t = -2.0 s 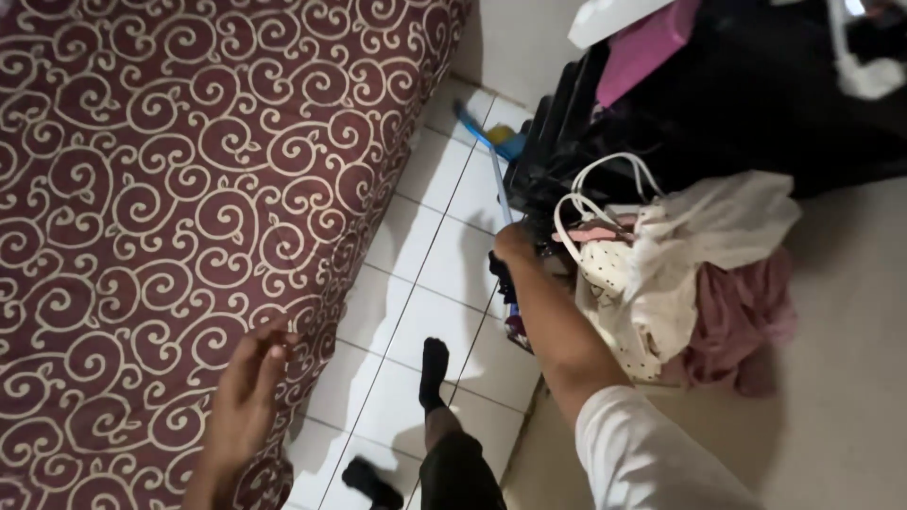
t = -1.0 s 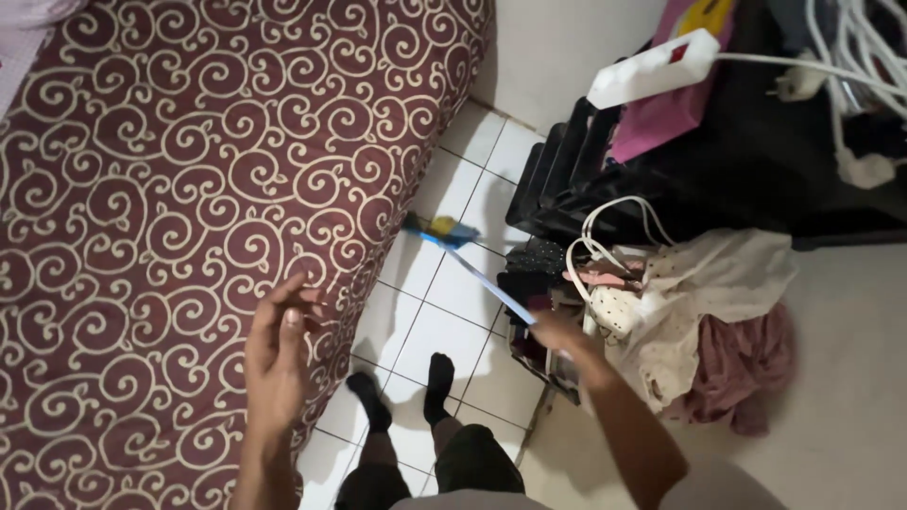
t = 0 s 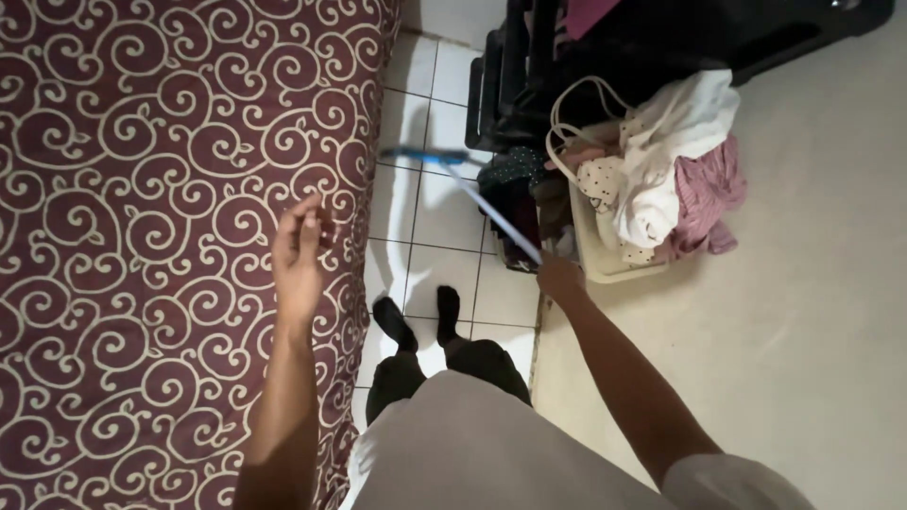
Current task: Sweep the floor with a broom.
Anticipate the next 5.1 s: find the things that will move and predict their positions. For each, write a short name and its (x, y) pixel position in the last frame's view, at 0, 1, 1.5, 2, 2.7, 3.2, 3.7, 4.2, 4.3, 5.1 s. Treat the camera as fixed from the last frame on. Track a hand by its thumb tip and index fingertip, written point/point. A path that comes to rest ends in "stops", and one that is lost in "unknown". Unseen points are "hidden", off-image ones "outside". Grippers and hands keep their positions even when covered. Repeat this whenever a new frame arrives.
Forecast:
blue broom with long pale handle: (482, 203) (459, 173) (475, 199) (461, 74) (495, 104) (482, 182) (466, 196) (481, 322) (493, 311) (533, 348)
left hand: (310, 216)/(321, 198) (221, 344)/(218, 317) (264, 323)/(256, 299) (327, 368)/(315, 348) (341, 342)/(325, 322) (312, 498)/(298, 472) outside outside outside outside
right hand: (534, 274)/(536, 265) (491, 225)/(496, 226) (543, 223)/(542, 220) (484, 112)/(488, 115) (567, 106)/(568, 105) (527, 189)/(530, 189) (503, 212)/(505, 206) (544, 313)/(541, 309) (562, 309)/(558, 304) (587, 355)/(589, 348)

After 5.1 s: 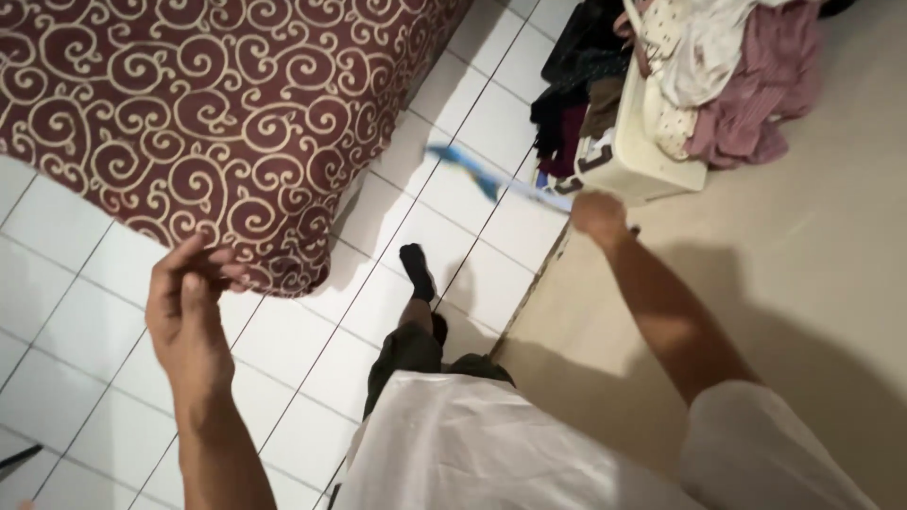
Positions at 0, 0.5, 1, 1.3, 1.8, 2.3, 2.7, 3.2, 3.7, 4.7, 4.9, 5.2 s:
blue broom with long pale handle: (522, 188) (453, 192) (495, 213) (479, 249) (511, 283) (468, 355) (553, 328) (468, 343) (431, 258) (562, 20) (539, 10) (457, 181)
left hand: (189, 268)/(196, 237) (129, 393)/(138, 371) (143, 357)/(158, 324) (111, 389)/(131, 355) (90, 416)/(114, 382) (81, 486)/(107, 445) outside/(144, 485) outside (131, 485)/(141, 441) unknown
right hand: (573, 211)/(578, 212) (476, 233)/(478, 223) (561, 245)/(561, 246) (505, 291)/(507, 291) (575, 325)/(580, 324) (523, 389)/(528, 387) (585, 373)/(587, 372) (536, 349)/(540, 344) (470, 270)/(473, 269) (617, 17)/outside (577, 17)/(583, 19) (511, 158)/(514, 162)

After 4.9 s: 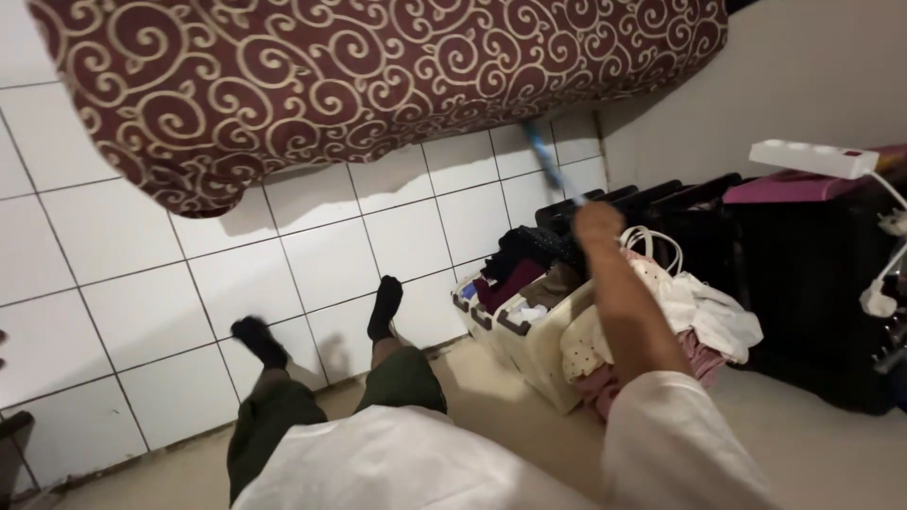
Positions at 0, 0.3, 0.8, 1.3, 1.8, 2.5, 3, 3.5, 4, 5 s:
blue broom with long pale handle: (565, 183) (397, 245) (551, 216) (417, 247) (192, 254) (175, 363) outside outside outside outside
dark brown wooden door: (11, 442) (11, 442) (11, 442) (11, 442) (11, 442) (11, 442) (11, 442) (11, 442) outside hidden
left hand: (24, 315)/(43, 301) (137, 264)/(135, 226) (151, 245)/(158, 211) (79, 271)/(90, 236) outside outside outside outside unknown
right hand: (584, 214)/(587, 219) (454, 267)/(454, 271) (624, 233)/(622, 233) (466, 252)/(467, 251) (289, 218)/(289, 206) (122, 296)/(123, 286) outside outside outside outside

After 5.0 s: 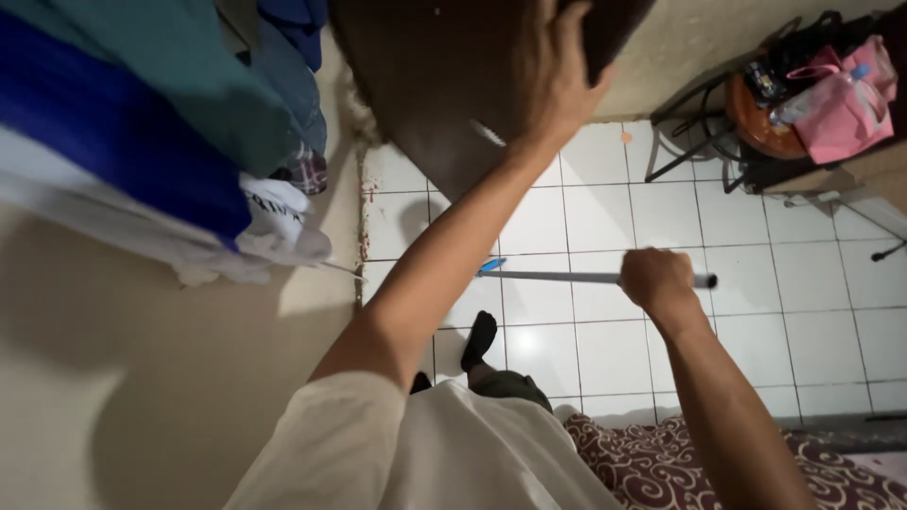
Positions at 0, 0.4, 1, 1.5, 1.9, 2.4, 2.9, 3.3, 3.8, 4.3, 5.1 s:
blue broom with long pale handle: (567, 276) (575, 264) (465, 214) (406, 192) (460, 232) (432, 235) (440, 222) (462, 299) (443, 293) (499, 334) (540, 299)
dark brown wooden door: (461, 78) (473, 75) (502, 96) stops
left hand: (616, 60)/outside outside (386, 285)/(379, 269) (355, 330)/(341, 307) (359, 313)/(350, 290) (332, 362)/(324, 342) (307, 486)/(298, 464) outside/(286, 504) (321, 500)/(310, 480) (299, 509)/(288, 490) (307, 445)/(301, 426)
right hand: (632, 275)/(639, 284) (661, 300)/(674, 310) (519, 262)/(514, 259) (430, 245)/(428, 228) (510, 265)/(505, 263) (480, 260)/(475, 250) (488, 260)/(481, 256) (530, 324)/(517, 311) (510, 323)/(499, 311) (580, 340)/(562, 327) (615, 286)/(596, 280)

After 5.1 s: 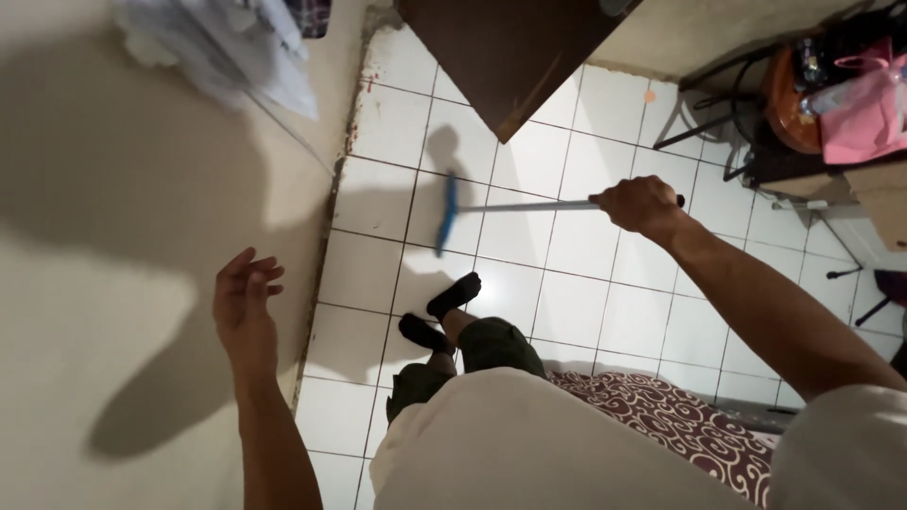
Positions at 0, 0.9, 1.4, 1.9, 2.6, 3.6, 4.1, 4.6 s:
blue broom with long pale handle: (531, 207) (608, 186) (639, 267) (612, 274) (549, 214) (503, 242) (442, 238) (528, 218)
dark brown wooden door: (510, 54) outside hidden hidden (290, 12) (324, 66) (333, 69) (334, 33)
left hand: (255, 270)/(251, 251) outside unknown
right hand: (613, 206)/(594, 199) (694, 233)/(692, 217) (724, 357)/(744, 348) (679, 342)/(686, 336) (608, 269)/(616, 265) (563, 293)/(564, 289) (502, 274)/(501, 270) (586, 283)/(594, 285)

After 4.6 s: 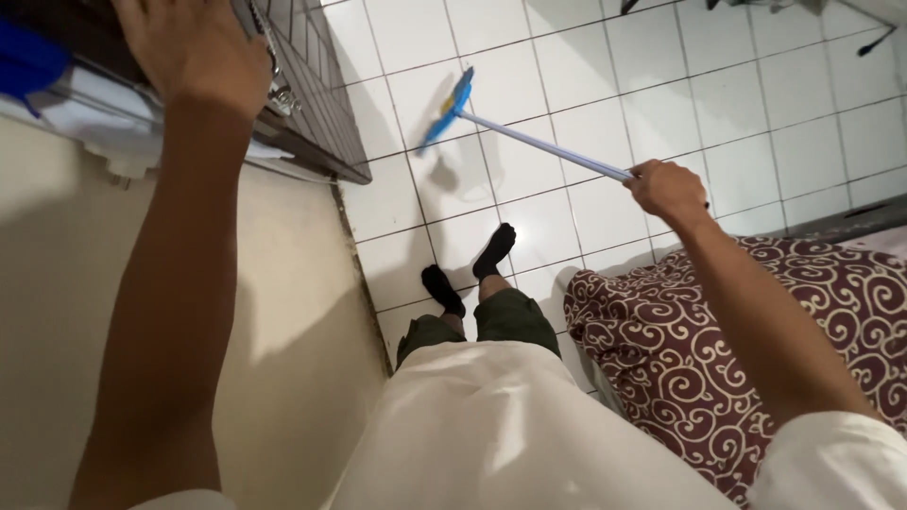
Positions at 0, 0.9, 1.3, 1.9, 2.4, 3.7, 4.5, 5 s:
blue broom with long pale handle: (541, 146) (625, 177) (735, 268) (535, 157) (600, 192) (694, 148) (636, 94) (864, 88)
dark brown wooden door: (280, 63) outside stops
right hand: (625, 180)/(633, 179) (721, 265)/(732, 273) (766, 327)/(765, 338) (536, 191)/(532, 197) (625, 261)/(623, 268) (756, 236)/(762, 247) (666, 156)/(662, 159) outside

